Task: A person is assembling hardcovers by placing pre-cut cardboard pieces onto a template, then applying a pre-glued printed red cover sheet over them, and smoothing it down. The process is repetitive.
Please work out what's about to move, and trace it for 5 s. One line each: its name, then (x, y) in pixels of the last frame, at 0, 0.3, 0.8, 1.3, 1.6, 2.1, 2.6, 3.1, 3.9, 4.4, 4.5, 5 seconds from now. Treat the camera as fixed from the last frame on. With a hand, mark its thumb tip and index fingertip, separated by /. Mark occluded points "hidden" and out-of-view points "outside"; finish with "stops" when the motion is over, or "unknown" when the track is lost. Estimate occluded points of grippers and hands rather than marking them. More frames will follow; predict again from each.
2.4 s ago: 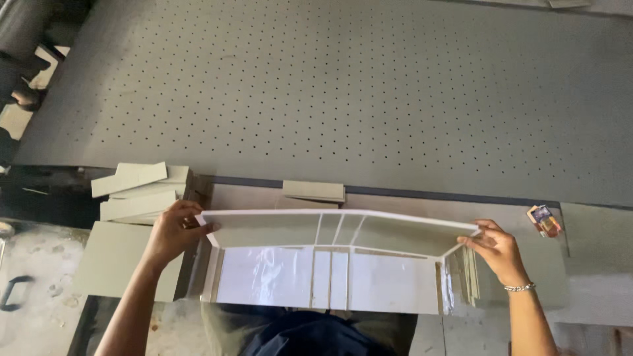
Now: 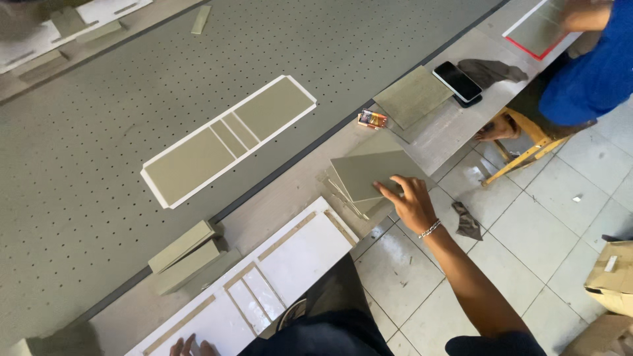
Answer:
large grey cardboard panel: (378, 175) (318, 231) (305, 262) (305, 261) (302, 257) (310, 248) (306, 260) stops
large grey cardboard panel: outside outside outside outside outside outside outside outside (193, 354) stops
left hand: (212, 339)/(199, 330) (201, 342)/(189, 335) (201, 342)/(189, 336) outside/(165, 353) outside outside outside outside/(229, 355) outside/(228, 348) (179, 285)/(172, 264) (174, 288)/(172, 269) (170, 290)/(158, 273)
right hand: (397, 192)/(377, 186) (345, 243)/(318, 254) (326, 280)/(301, 289) (327, 280)/(302, 285) (326, 295)/(301, 284) (330, 289)/(313, 275) (321, 297)/(306, 286) (319, 296)/(305, 286) (307, 294)/(304, 284) (201, 239)/(182, 224) (203, 237)/(194, 228) (201, 233)/(200, 228)

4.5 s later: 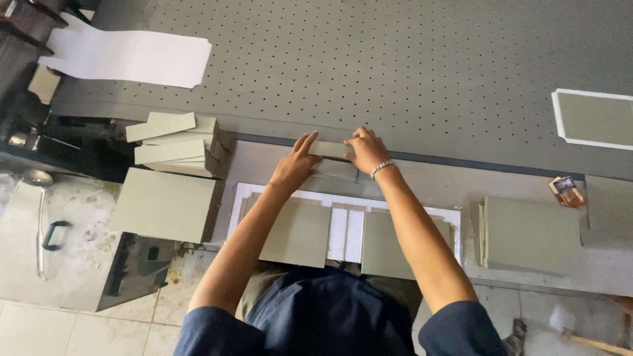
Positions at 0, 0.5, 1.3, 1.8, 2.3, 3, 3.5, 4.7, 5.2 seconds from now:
narrow grey cardboard spine strip: (331, 149) (332, 147) (358, 239) (356, 240) (356, 237) (354, 243) (354, 243) (354, 243) hidden
narrow grey cardboard spine strip: (331, 168) (326, 162) (338, 234) (338, 236) (338, 236) (337, 241) (337, 241) (337, 241) hidden
red cover sheet with white back: (127, 55) (127, 55) (127, 55) (127, 55) (127, 55) (127, 55) (127, 55) (418, 168) (320, 246)
left hand: (309, 175)/(320, 161) (306, 174)/(309, 155) (344, 253)/(342, 232) (343, 251)/(341, 232) (341, 246)/(340, 222) (329, 234)/(324, 217) (325, 231)/(324, 218) (282, 138)/(289, 133) (227, 202)/(211, 181)
right hand: (347, 157)/(346, 145) (353, 154)/(355, 150) (362, 258)/(364, 239) (354, 254)/(355, 236) (348, 238)/(359, 212) (367, 238)/(395, 206) (380, 150)/(393, 126) (571, 207)/(591, 220) (457, 249)/(453, 236)

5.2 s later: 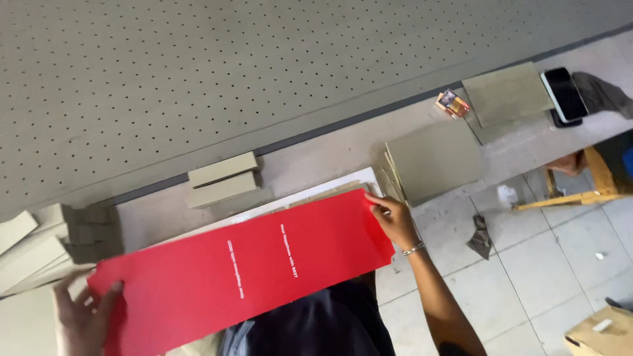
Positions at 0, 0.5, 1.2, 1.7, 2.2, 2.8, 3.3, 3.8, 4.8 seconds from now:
red cover sheet with white back: (252, 267) (267, 248) (268, 248) (255, 261) (259, 257) (266, 249) (272, 246) (268, 247) (263, 251)
left hand: (118, 285)/(88, 273) (138, 280)/(140, 272) (147, 288)/(155, 268) (155, 282)/(157, 262) (160, 280)/(166, 260) (166, 275)/(167, 260) (167, 276)/(164, 259) (168, 274)/(163, 257) (197, 256)/(168, 242)
right hand: (374, 206)/(366, 195) (371, 198)/(369, 190) (371, 198)/(370, 193) (379, 195)/(379, 189) (383, 192)/(383, 186) (376, 195)/(375, 185) (376, 199)/(372, 189) (236, 267)/(226, 237) (300, 222)/(308, 198)

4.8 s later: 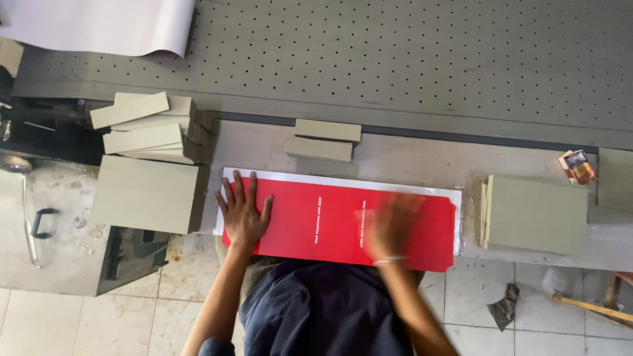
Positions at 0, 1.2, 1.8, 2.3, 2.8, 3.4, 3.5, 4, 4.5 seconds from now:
large grey cardboard panel: hidden hidden (501, 128) outside stops
large grey cardboard panel: hidden hidden (321, 116) (571, 56) stops
narrow grey cardboard spine strip: hidden hidden (419, 121) outside stops
narrow grey cardboard spine strip: hidden hidden (395, 120) (623, 60) stops
red cover sheet with white back: (339, 222) (342, 204) (409, 121) outside stops
large grey cardboard panel: (537, 215) (537, 215) (537, 215) (537, 215) (537, 215) (539, 222) (534, 230) (535, 238) (438, 238)
left hand: (273, 197)/(254, 173) (251, 213)/(262, 203) (279, 87)/(273, 71) (385, 142)/(380, 108) (307, 209)/(303, 197) (299, 204)/(292, 192) (302, 204)/(295, 193) (310, 214)/(306, 199) (307, 212)/(302, 197)
right hand: (371, 211)/(392, 193) (455, 233)/(439, 217) (567, 104)/(571, 109) (450, 134)/(463, 123) (402, 234)/(405, 222) (512, 262)/(542, 226) (537, 265)/(533, 231) (529, 274)/(526, 250) (454, 271)/(427, 254)

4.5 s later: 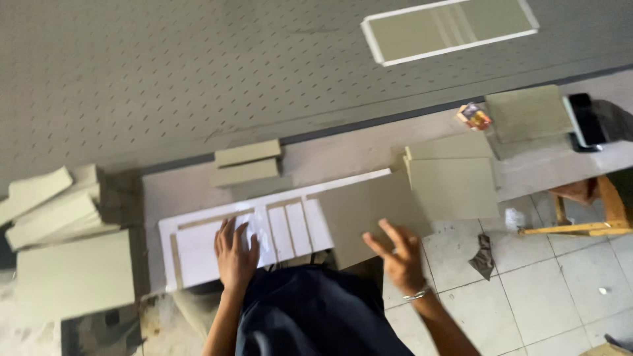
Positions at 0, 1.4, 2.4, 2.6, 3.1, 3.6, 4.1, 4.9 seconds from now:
large grey cardboard panel: (374, 218) (350, 220) stops
large grey cardboard panel: (75, 275) (53, 296) (213, 260) (219, 254) (227, 252) stops
narrow grey cardboard spine strip: (247, 152) (247, 152) (247, 152) (247, 152) (247, 152) (251, 154) (255, 164) (300, 235)
narrow grey cardboard spine strip: (245, 173) (245, 173) (245, 173) (245, 173) (245, 173) (250, 172) (239, 177) (278, 241)
left hand: (253, 236)/(244, 224) (102, 323)/(100, 292) (249, 284)/(253, 268) (247, 282)/(256, 263) (254, 225)/(248, 212) (229, 185)/(233, 168) (212, 189)/(221, 172) (292, 261)/(283, 238)
right hand: (397, 242)/(367, 235) (427, 201)/(441, 176) (419, 212)/(437, 193) (411, 215)/(428, 196) (274, 166)/(266, 153) (268, 148)/(266, 145) (278, 183)/(280, 163) (300, 261)/(303, 240)

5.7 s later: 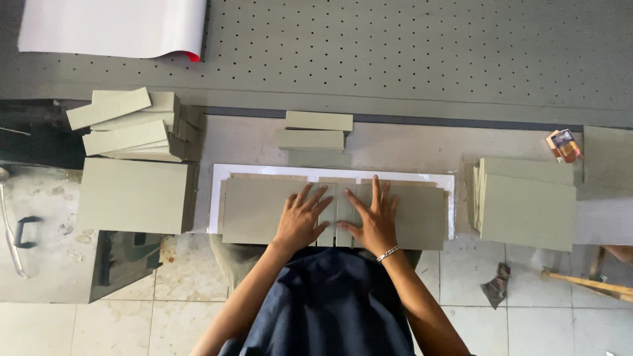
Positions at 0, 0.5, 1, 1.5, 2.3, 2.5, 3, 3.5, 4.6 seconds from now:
red cover sheet with white back: (113, 27) (113, 27) (113, 27) (113, 27) (113, 27) outside outside outside (338, 222)
left hand: (326, 226)/(332, 199) (316, 209)/(322, 195) (321, 209)/(327, 195) (311, 207)/(310, 192) (255, 226)/(255, 214) (299, 158)/(307, 148) (328, 119)/(333, 112) (313, 69)/(317, 54) (173, 229)/(190, 205)
right hand: (335, 225)/(347, 190) (376, 211)/(403, 182) (384, 216)/(415, 193) (384, 192)/(410, 165) (335, 75)/(348, 58) (358, 65)/(363, 65) (383, 51)/(396, 38) (525, 2)/(531, 6) (444, 212)/(442, 198)

